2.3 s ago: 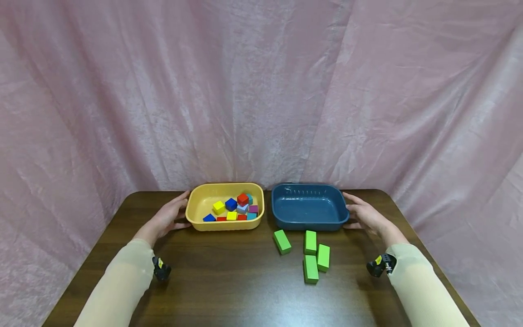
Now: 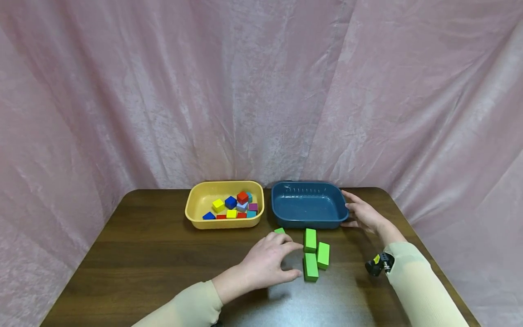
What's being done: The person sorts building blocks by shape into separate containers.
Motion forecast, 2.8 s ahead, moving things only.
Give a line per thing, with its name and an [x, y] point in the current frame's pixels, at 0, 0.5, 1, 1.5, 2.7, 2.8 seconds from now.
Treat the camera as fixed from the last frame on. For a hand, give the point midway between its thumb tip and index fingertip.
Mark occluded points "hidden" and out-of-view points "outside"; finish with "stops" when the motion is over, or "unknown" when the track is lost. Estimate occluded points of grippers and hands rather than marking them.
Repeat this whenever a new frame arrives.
green rectangular block: [311, 267] [311, 267] [311, 266] [311, 266] [299, 233] [298, 226]
left hand: [299, 259] [307, 264] [307, 265] [306, 265] [298, 232] [296, 226]

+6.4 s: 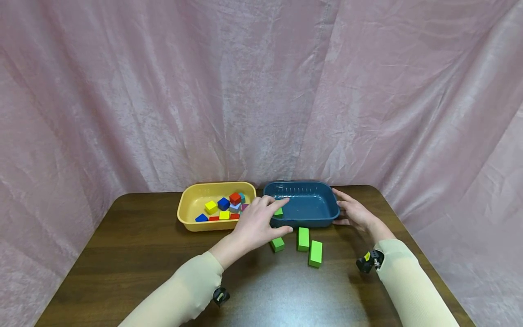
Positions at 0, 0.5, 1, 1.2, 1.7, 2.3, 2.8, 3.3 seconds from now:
left hand: [288, 214] [275, 232] [268, 241] [268, 240] [270, 240] [271, 240] [272, 240] [279, 239]

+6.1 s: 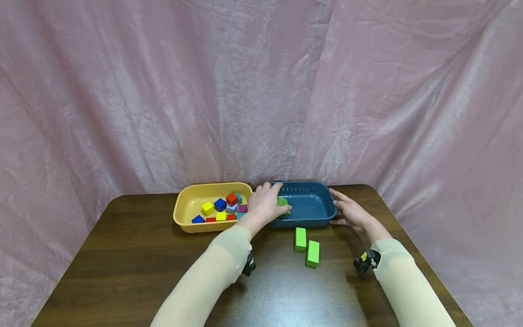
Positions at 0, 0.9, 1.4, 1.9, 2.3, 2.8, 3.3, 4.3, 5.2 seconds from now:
left hand: [284, 196] [289, 194] [296, 197] [306, 207] [312, 217] [313, 232] [312, 247] [307, 254] [314, 251]

